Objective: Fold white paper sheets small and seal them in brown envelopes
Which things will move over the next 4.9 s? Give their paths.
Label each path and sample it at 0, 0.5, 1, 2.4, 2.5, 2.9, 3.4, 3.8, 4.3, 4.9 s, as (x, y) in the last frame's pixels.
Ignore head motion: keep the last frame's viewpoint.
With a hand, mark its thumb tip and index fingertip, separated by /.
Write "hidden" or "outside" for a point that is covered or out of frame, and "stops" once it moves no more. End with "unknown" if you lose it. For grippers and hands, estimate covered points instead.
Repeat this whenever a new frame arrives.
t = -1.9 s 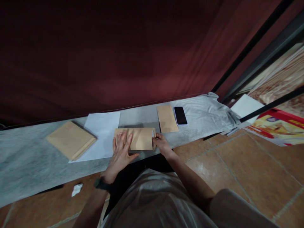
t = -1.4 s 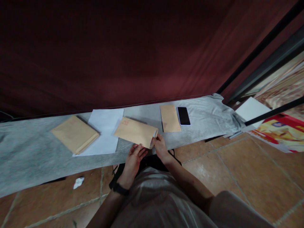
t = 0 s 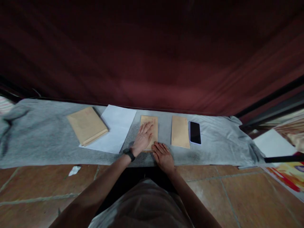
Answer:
left hand: (153, 134)/(155, 127) (156, 132)/(159, 126) (147, 153)/(149, 144) (138, 151)/(146, 147) (142, 150)/(147, 147) (156, 145)/(159, 138) (154, 162)/(156, 152) (154, 165)/(158, 151) (154, 165)/(157, 152) (150, 171)/(152, 156)
right hand: (154, 154)/(151, 146) (156, 152)/(151, 147) (155, 152)/(152, 147) (155, 151)/(152, 147) (155, 152)/(152, 146) (155, 153)/(152, 149) (145, 142)/(141, 137) (144, 129)/(142, 123) (145, 140)/(141, 134) (149, 154)/(144, 147)

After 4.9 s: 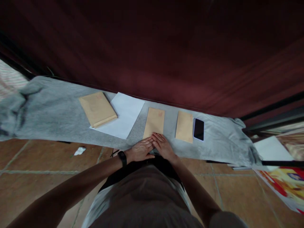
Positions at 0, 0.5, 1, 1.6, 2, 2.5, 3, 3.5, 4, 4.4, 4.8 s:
brown envelope: (154, 124) (155, 124) (155, 124) (155, 124) (155, 123) (156, 123) (155, 123) (156, 123) (156, 124) (156, 124) (158, 120)
left hand: (154, 158)/(156, 145) (147, 145)/(150, 140) (147, 139)/(149, 138) (153, 147)/(155, 138) (158, 134)/(160, 127) (165, 121)/(164, 112) (154, 141)/(159, 134) (150, 148)/(149, 137) (148, 145)/(147, 136) (148, 135)/(146, 128) (158, 133)/(156, 126)
right hand: (154, 143)/(150, 136) (158, 145)/(155, 141) (160, 140)/(158, 138) (155, 148)/(153, 139) (153, 148)/(153, 140) (153, 147)/(153, 138) (153, 147)/(153, 139) (158, 147)/(158, 139) (154, 147)/(155, 139) (153, 145)/(153, 138) (162, 137)/(161, 131)

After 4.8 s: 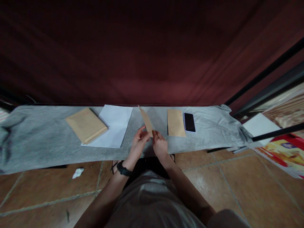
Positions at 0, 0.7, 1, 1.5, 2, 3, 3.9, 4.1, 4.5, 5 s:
brown envelope: (146, 122) (148, 127) (147, 128) (146, 128) (145, 126) (147, 128) stops
right hand: (154, 137)/(152, 132) (151, 142)/(148, 143) (150, 150)/(149, 140) (149, 149)/(149, 139) (158, 139)/(154, 137) (158, 135)/(157, 137) (150, 127)/(150, 119) (151, 130)/(150, 122) (143, 128)/(140, 123) (144, 130)/(141, 124)

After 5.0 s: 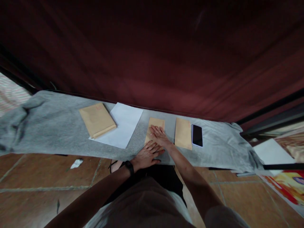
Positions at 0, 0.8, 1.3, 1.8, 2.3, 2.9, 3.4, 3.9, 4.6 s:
brown envelope: (155, 134) (155, 134) (156, 134) (156, 132) (161, 131) (185, 132) stops
left hand: (160, 162)/(164, 152) (154, 165)/(157, 153) (151, 164)/(153, 152) (150, 154)/(152, 148) (147, 149)/(150, 143) (147, 150)/(149, 143) (147, 150)/(149, 144) (146, 151)/(149, 145) (127, 142)/(128, 141)
right hand: (151, 135)/(150, 128) (157, 156)/(156, 146) (161, 160)/(159, 151) (162, 149)/(162, 147) (165, 144)/(165, 147) (188, 144)/(188, 148) (189, 144)/(188, 148) (190, 145)/(187, 149) (174, 153)/(172, 152)

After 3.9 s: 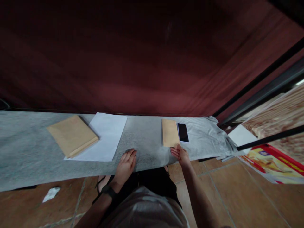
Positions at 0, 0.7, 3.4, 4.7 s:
white paper sheet: (103, 137) (103, 137) (142, 142) (141, 139)
left hand: (135, 159)/(138, 152) (113, 154)/(113, 152) (133, 157)/(132, 148) (132, 138)/(130, 133)
right hand: (178, 144)/(175, 148) (164, 154)/(162, 154) (155, 149)/(155, 146) (150, 142)/(152, 134)

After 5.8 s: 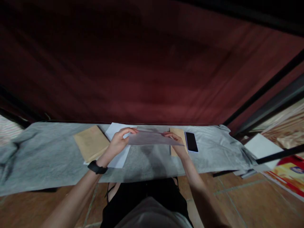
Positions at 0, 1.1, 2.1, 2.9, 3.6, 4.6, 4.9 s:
white paper sheet: (151, 137) (150, 153) (152, 150) stops
left hand: (134, 135)/(136, 135) (157, 151)/(158, 144) (133, 169)/(145, 162) (134, 169)/(144, 158) (140, 172)/(144, 159) (144, 162)/(140, 150) (149, 157)/(147, 146)
right hand: (167, 139)/(164, 137) (167, 171)/(158, 163) (169, 163)/(162, 157) (148, 154)/(146, 147) (149, 157)/(149, 149) (158, 163)/(160, 152) (158, 158)/(158, 149)

